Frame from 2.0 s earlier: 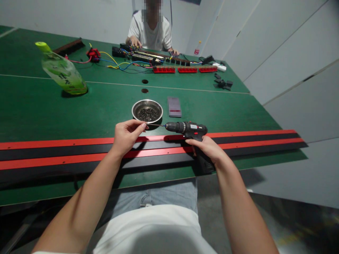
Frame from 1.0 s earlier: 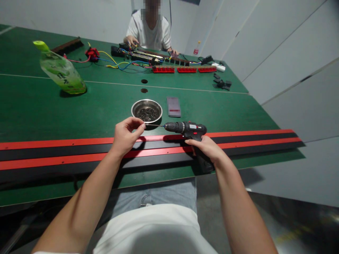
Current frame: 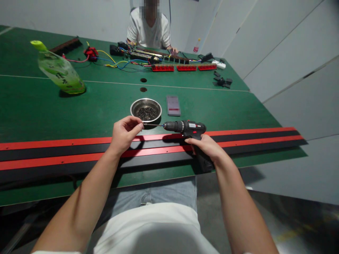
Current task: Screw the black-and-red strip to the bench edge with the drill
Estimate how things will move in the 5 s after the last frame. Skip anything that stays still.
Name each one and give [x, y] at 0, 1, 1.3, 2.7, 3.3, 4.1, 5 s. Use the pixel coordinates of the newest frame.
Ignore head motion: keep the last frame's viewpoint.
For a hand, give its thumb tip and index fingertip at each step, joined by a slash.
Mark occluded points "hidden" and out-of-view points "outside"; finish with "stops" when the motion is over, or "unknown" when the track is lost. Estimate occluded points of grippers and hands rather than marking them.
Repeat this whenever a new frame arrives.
black cordless drill: [192, 130] [193, 130] [193, 130] [211, 125] [196, 124] [199, 121] [194, 128]
small dark screw: [144, 124] [147, 124] [147, 124] [167, 150] hidden hidden hidden
left hand: [145, 125]/[142, 124] [146, 124]/[144, 123] [146, 124]/[143, 123] [168, 151]/[167, 153] [162, 146]/[166, 148] [173, 147]/[174, 136] [198, 155]/[197, 132]
right hand: [185, 141]/[191, 144] [183, 141]/[189, 142] [184, 140]/[190, 142] [212, 142]/[225, 134] [210, 134]/[215, 122] [206, 137]/[216, 121] [216, 132]/[213, 130]

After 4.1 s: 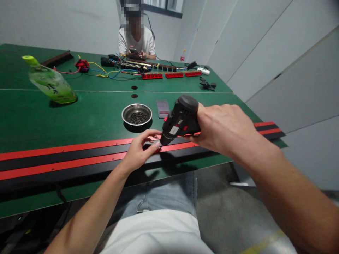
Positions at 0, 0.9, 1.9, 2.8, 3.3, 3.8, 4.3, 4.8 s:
black cordless drill: [183, 119] [178, 124] [172, 122] [184, 126] [226, 124] [213, 123] [189, 134] [185, 136]
long black-and-red strip: [154, 150] [154, 150] [154, 150] [154, 150] [152, 149] [146, 152] stops
left hand: [162, 144]/[163, 134] [183, 147]/[181, 128] [157, 141]/[159, 138] [159, 162]/[154, 134] [140, 166]/[138, 138] [122, 169]/[122, 140] [182, 134]/[183, 122] [181, 146]/[187, 127]
right hand: [190, 132]/[198, 117] [197, 126]/[194, 124] [192, 124]/[191, 123] [198, 135]/[200, 125] [224, 138]/[236, 128] [205, 137]/[208, 131] [179, 147]/[182, 143] [173, 153]/[176, 148]

